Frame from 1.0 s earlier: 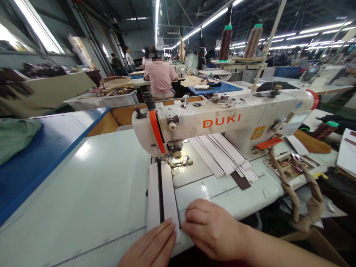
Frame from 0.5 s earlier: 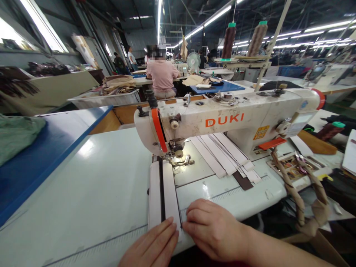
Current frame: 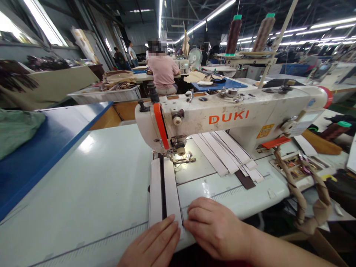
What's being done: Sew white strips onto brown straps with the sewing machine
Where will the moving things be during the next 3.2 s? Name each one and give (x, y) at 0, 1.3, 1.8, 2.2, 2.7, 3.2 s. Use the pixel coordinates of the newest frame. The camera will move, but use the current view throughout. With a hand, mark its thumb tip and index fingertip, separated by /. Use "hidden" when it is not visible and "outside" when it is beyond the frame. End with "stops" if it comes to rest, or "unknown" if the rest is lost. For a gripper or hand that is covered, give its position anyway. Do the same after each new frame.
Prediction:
brown strap with two white strips: (164, 194) (162, 195) (162, 193) (162, 182) (161, 165) (158, 157)
left hand: (164, 252)/(181, 238) (161, 245)/(179, 233) unknown
right hand: (193, 234)/(184, 230) (188, 234)/(186, 235) (181, 232)/(185, 231) (181, 213)/(181, 213) (177, 181)/(176, 183) (177, 173)/(174, 174)

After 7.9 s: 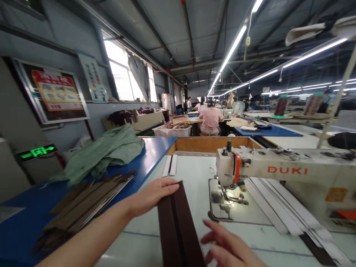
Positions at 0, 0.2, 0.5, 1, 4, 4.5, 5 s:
brown zippered strap: (178, 226) (201, 229) (211, 226) (212, 215) (213, 197) stops
pile of white strips: (281, 208) (281, 208) (281, 208) (285, 201) (284, 198) (279, 200) (282, 199)
left hand: (181, 188)/(182, 194) (206, 191)/(201, 198) (206, 200)/(208, 194) (211, 214)/(215, 201) unknown
right hand: (214, 250)/(205, 230) (205, 256)/(198, 254) (213, 227)/(210, 230) (263, 211)/(261, 208) (325, 260)/(313, 220) (311, 235)/(298, 208) (274, 227)/(265, 206)

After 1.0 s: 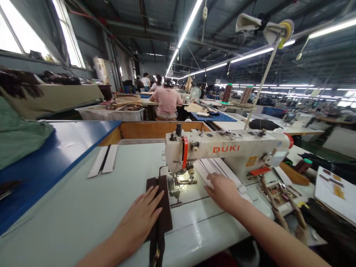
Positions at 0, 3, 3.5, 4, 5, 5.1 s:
brown zippered strap: (159, 210) (159, 191) (159, 191) (159, 191) (152, 216) (151, 215)
right hand: (207, 189)/(206, 187) (241, 211)/(238, 184) (235, 196)/(230, 178) (213, 200)/(209, 184) outside outside

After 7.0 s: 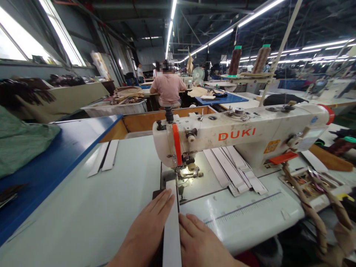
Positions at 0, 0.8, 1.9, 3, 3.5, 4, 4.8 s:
brown zippered strap: (162, 230) (162, 223) (162, 220) (162, 247) (164, 238) (169, 223) (168, 221)
single white strip: (172, 224) (172, 219) (171, 217) (174, 236) (175, 228) (178, 214) (179, 214)
left hand: (161, 216)/(175, 200) (161, 217)/(178, 197) (162, 215)/(178, 196) (166, 212)/(178, 196) (169, 209)/(178, 195) (175, 197)/(183, 186) (177, 194)/(183, 183)
right hand: (175, 249)/(163, 232) (174, 244)/(163, 231) (172, 244)/(162, 229) (177, 229)/(177, 225) (177, 225)/(181, 225) (180, 210)/(185, 211) (180, 207)/(184, 207)

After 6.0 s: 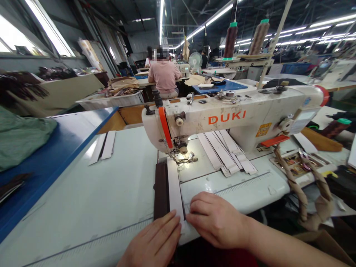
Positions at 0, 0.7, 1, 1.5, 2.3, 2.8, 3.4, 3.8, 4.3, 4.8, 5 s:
left hand: (167, 242)/(182, 233) (171, 243)/(183, 234) (171, 243)/(183, 234) (172, 243)/(183, 235) (172, 243)/(184, 235) (170, 244)/(183, 233) (173, 238)/(182, 226) (174, 236)/(183, 224) (178, 232)/(186, 224) (177, 185)/(177, 169) (177, 185)/(178, 170)
right hand: (195, 227)/(188, 224) (195, 228)/(189, 225) (195, 230)/(189, 225) (195, 229)/(190, 226) (195, 229)/(188, 225) (187, 228)/(183, 225) (184, 226)/(189, 226) (185, 229)/(187, 225) (186, 226)/(190, 224) (187, 224)/(191, 225) (188, 222)/(190, 224)

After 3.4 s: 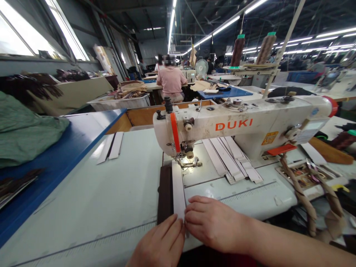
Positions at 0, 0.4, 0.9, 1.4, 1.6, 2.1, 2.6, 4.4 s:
brown zippered strap: (166, 197) (166, 197) (167, 197) (168, 198) (168, 198) (168, 200) (167, 198) (166, 181)
single white strip: (179, 195) (179, 196) (179, 196) (180, 197) (180, 197) (181, 199) (180, 196) (177, 181)
left hand: (176, 243)/(185, 231) (178, 240)/(186, 230) (182, 236)/(189, 229) (181, 189)/(182, 173) (181, 189)/(182, 173) (181, 192)/(183, 179) (179, 239)/(189, 233) (175, 209)/(186, 208)
right hand: (187, 232)/(193, 232) (188, 235)/(191, 231) (190, 231)/(193, 230) (191, 229)/(194, 231) (192, 228)/(193, 230) (192, 229)/(195, 232) (198, 228)/(190, 223) (190, 205)/(187, 206)

